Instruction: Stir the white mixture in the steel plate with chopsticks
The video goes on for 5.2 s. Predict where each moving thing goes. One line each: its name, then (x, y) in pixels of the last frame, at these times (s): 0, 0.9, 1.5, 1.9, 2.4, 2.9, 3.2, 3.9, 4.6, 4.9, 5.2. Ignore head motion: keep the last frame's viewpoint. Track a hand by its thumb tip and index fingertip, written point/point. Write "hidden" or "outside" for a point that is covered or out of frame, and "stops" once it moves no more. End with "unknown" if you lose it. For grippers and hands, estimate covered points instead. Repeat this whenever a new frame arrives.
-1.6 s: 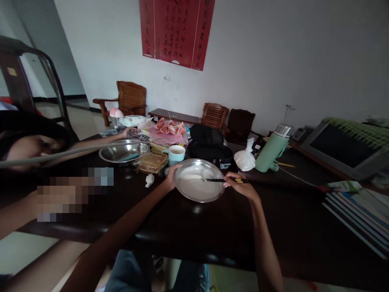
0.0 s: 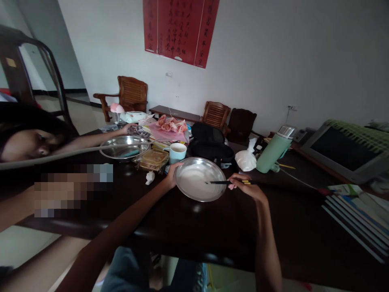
pair of black chopsticks with gold ends: (230, 182) (227, 187) (227, 181) (224, 182) (228, 181) (226, 182) (224, 181) (222, 188) (228, 182) (219, 185) (230, 187)

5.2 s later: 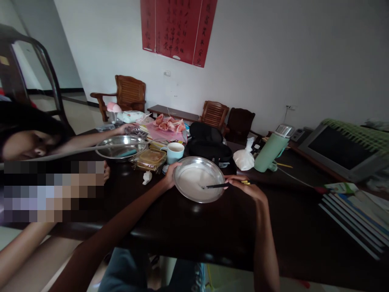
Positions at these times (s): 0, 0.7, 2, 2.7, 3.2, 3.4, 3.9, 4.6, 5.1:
pair of black chopsticks with gold ends: (228, 185) (223, 181) (221, 180) (224, 188) (221, 185) (229, 182) (230, 182) (220, 185) (218, 182)
right hand: (224, 180)/(222, 184) (222, 179)/(219, 183) (219, 180)/(216, 182) (221, 185)/(218, 187) (220, 184)/(217, 185) (224, 181)/(221, 182) (225, 180)/(223, 183) (220, 184)/(217, 185) (217, 181)/(215, 183)

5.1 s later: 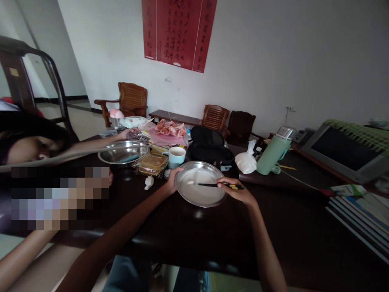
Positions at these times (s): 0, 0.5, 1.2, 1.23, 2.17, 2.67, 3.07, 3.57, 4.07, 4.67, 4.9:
pair of black chopsticks with gold ends: (221, 186) (220, 183) (235, 184) (233, 186) (236, 187) (232, 186) (236, 186) (231, 187) (226, 185) (223, 184) (233, 190)
right hand: (219, 184)/(217, 187) (218, 181)/(220, 184) (230, 179)/(234, 186) (229, 181)/(233, 187) (232, 179)/(237, 187) (229, 180)/(235, 188) (232, 179)/(238, 188) (230, 178)/(235, 187) (226, 176)/(231, 186) (221, 182)/(223, 186) (229, 184)/(232, 190)

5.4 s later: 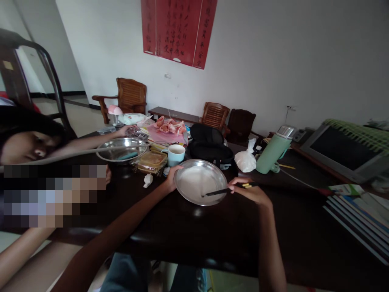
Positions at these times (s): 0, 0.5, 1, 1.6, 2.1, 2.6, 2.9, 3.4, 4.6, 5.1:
pair of black chopsticks with gold ends: (229, 190) (222, 189) (218, 187) (232, 183) (232, 188) (221, 188) (233, 186) (224, 188) (230, 188) (218, 189)
right hand: (227, 185)/(229, 189) (223, 186)/(223, 189) (220, 185)/(221, 188) (225, 182)/(229, 187) (227, 182)/(230, 188) (221, 183)/(223, 189) (225, 181)/(228, 188) (221, 182)/(223, 189) (224, 178)/(231, 191) (217, 183)/(221, 191)

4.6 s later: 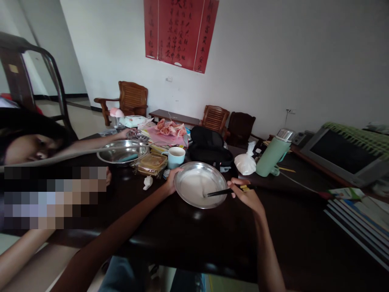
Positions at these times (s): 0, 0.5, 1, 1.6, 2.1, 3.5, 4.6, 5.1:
pair of black chopsticks with gold ends: (230, 191) (217, 192) (216, 190) (229, 188) (228, 192) (218, 189) (231, 185) (237, 188)
right hand: (223, 181)/(231, 194) (217, 186)/(221, 194) (215, 188)/(218, 194) (221, 186)/(225, 194) (222, 185)/(228, 194) (218, 186)/(219, 192) (226, 181)/(225, 187) (229, 183)/(230, 190)

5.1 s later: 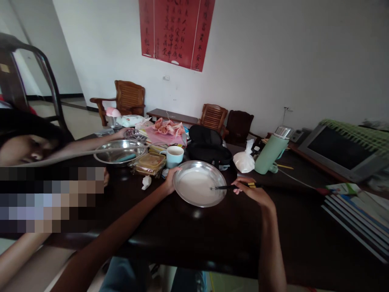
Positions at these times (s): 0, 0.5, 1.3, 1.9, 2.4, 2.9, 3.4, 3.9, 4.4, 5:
pair of black chopsticks with gold ends: (236, 187) (234, 191) (234, 189) (218, 190) (217, 188) (227, 185) (232, 187) (228, 191) (224, 193) (214, 189)
right hand: (228, 182)/(229, 189) (226, 187)/(225, 192) (226, 186)/(226, 192) (218, 189)/(217, 192) (215, 188)/(213, 191) (220, 184)/(221, 189) (223, 185)/(225, 190) (221, 186)/(224, 192) (221, 187)/(223, 193) (213, 187)/(214, 191)

